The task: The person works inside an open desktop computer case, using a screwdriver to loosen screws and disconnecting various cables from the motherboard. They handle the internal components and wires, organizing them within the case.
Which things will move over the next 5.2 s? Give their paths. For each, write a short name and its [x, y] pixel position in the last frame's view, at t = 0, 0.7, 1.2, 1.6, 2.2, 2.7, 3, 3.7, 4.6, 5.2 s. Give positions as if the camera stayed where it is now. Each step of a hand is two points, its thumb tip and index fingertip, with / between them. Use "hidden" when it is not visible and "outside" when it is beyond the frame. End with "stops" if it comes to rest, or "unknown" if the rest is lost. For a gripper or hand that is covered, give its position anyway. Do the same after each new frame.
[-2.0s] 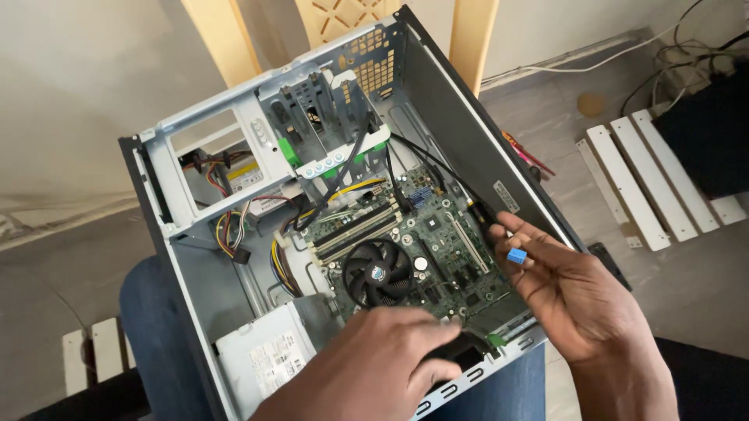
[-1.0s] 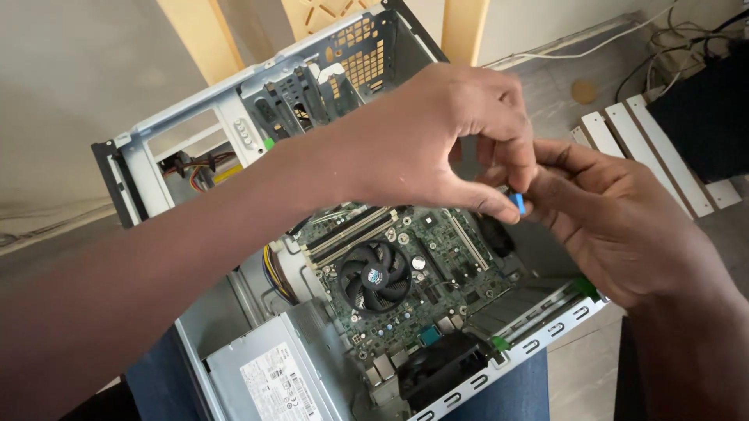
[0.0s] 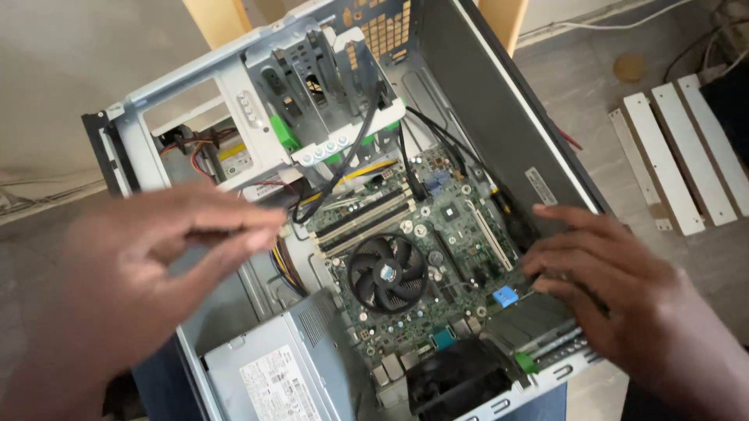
black cable with blue connector: [507, 296] [457, 211] [468, 189] [430, 156] [444, 269] [469, 281] [473, 282] [453, 283] [456, 276] [461, 284]
flat black SATA cable: [350, 157] [350, 157] [350, 157] [350, 157] [350, 157] [332, 132] [324, 153] hidden [310, 162] [377, 129]
yellow and purple power cable with white plug: [322, 193] [322, 193] [322, 193] [322, 193] [322, 193] [322, 193] [347, 180] [279, 265] [326, 178] [326, 178]
left hand: [263, 243]/[278, 223] [255, 265]/[271, 250] [265, 257]/[280, 245] [269, 258]/[273, 227] [383, 197]/[388, 195] [362, 171]/[361, 184] [325, 201]/[339, 188] [343, 164]/[352, 172] [309, 167]/[315, 141] [345, 211]/[382, 143]
right hand: [541, 280]/[529, 277] [493, 236]/[468, 216] [487, 215]/[481, 202] [465, 190]/[458, 156] [483, 255]/[459, 252] [492, 266]/[489, 260] [493, 262]/[489, 255] [489, 262]/[469, 269] [480, 269]/[476, 264] [473, 272]/[482, 276]

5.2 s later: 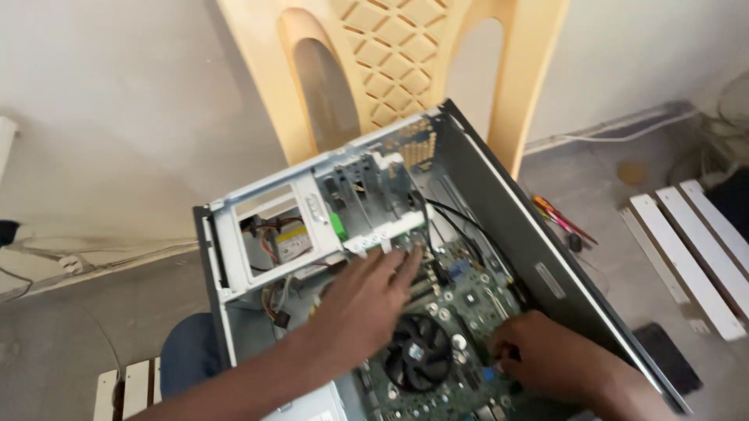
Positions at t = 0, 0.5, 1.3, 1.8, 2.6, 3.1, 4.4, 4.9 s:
flat black SATA cable: [421, 240] [399, 245] [415, 234] [413, 198] [415, 200] [397, 210] [429, 192] [456, 201]
left hand: [386, 298]/[420, 244] [417, 367]/[416, 257] [346, 294]/[351, 281] [407, 185]/[416, 178] [384, 190]/[380, 187] [392, 169]/[385, 193] [355, 182]/[363, 179] [456, 240]/[462, 189]
right hand: [499, 364]/[508, 369] [417, 234]/[418, 245] [435, 217]/[431, 204] [429, 195]/[422, 192] [425, 201]/[418, 192] [430, 177]/[435, 171] [442, 185]/[430, 153] [487, 247]/[498, 263]

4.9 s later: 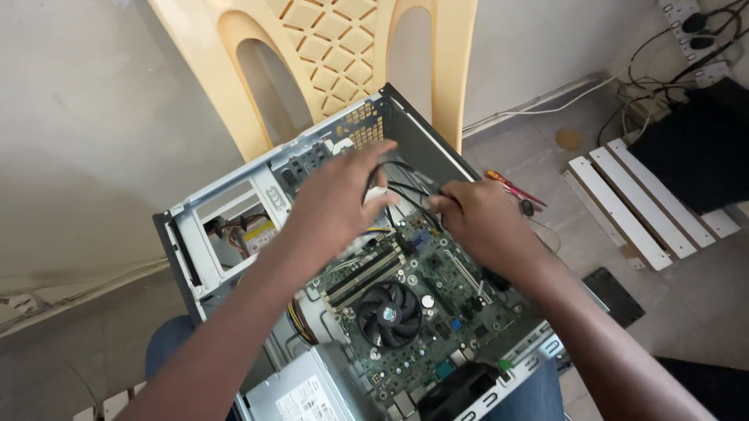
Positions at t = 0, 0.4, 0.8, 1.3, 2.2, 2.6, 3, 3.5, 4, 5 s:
flat black SATA cable: [392, 165] [410, 191] [404, 191] [380, 210] [410, 245] [379, 196] [357, 184] [367, 184] [401, 185] [385, 203]
yellow and purple power cable with white plug: [369, 232] [369, 232] [369, 232] [369, 232] [369, 232] [369, 232] [373, 265] [345, 297] [376, 282] [375, 300]
left hand: [396, 198]/[395, 153] [389, 211]/[397, 188] [386, 218]/[399, 196] [353, 254]/[362, 234] [339, 260]/[353, 254] [361, 235]/[359, 225] [346, 282]/[361, 263] [339, 288]/[348, 285] [379, 235]/[391, 204] [382, 269]/[377, 228]
right hand: [428, 204]/[440, 217] [457, 219]/[455, 228] [457, 221]/[455, 225] [463, 227]/[454, 246] [504, 248]/[506, 246] [454, 187]/[470, 201] [422, 193]/[444, 198] [423, 198]/[438, 199] [432, 230]/[442, 227] [423, 243]/[427, 237]

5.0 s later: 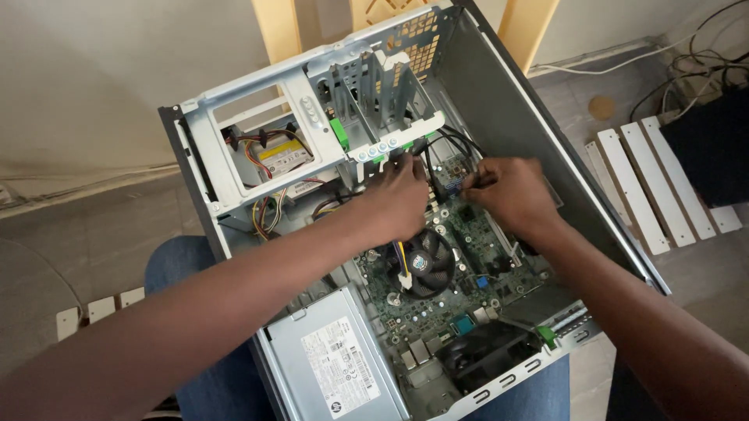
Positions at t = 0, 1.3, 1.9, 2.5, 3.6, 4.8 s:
yellow and purple power cable with white plug: [399, 248] [394, 245] [390, 242] stops
left hand: [414, 216]/[413, 170] [417, 210]/[413, 196] [413, 213]/[421, 191] [399, 210]/[411, 199] [401, 208]/[420, 180] [426, 203]/[424, 211]
right hand: [462, 195]/[468, 189] [478, 179]/[483, 170] [465, 197]/[467, 189] [485, 191]/[470, 185] [459, 190]/[471, 185] [462, 207]/[469, 191]

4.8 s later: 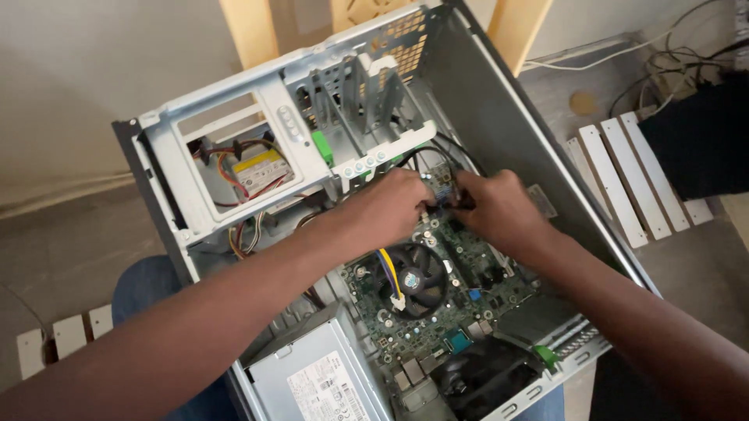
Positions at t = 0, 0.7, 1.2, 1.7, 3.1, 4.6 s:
flat black SATA cable: [419, 150] [426, 142] [438, 147] [426, 156] [409, 171] [409, 171]
yellow and purple power cable with white plug: [384, 254] [375, 252] [378, 253] [361, 223] stops
left hand: [421, 215]/[418, 224] [442, 212]/[443, 216] [440, 218]/[448, 212] [449, 158]/[460, 136] [315, 250]/[335, 242] [297, 266]/[285, 254]
right hand: [456, 216]/[463, 200] [459, 203]/[451, 200] [517, 288]/[513, 297] [512, 303]/[526, 318] [505, 271]/[496, 269] [366, 227]/[375, 217]

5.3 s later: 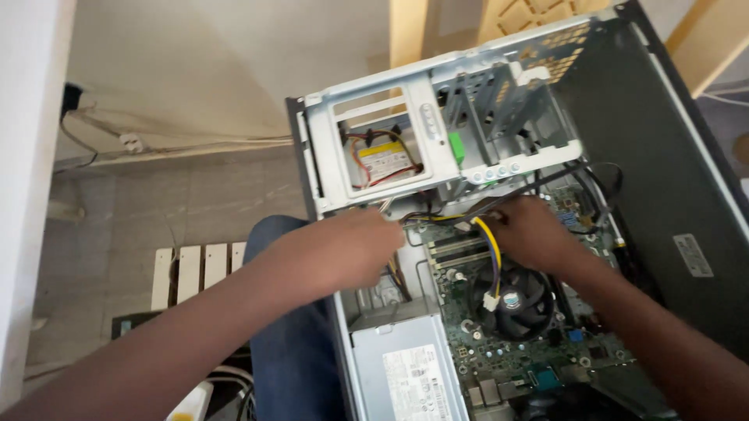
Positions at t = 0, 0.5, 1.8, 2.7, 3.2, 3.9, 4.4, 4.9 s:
flat black SATA cable: [524, 189] [512, 178] [529, 196] stops
left hand: [385, 270]/[375, 263] [416, 268]/[436, 230] [320, 286]/[322, 316] [347, 311]/[338, 332] [347, 294]/[347, 312] [412, 281]/[414, 292] [381, 276]/[379, 287] [412, 200]/[442, 211]
right hand: [482, 219]/[474, 211] [503, 229]/[490, 204] [475, 222]/[467, 221] [503, 221]/[469, 204] [474, 220]/[463, 206] [475, 230]/[472, 216] [509, 224]/[495, 223] [546, 269]/[501, 233]

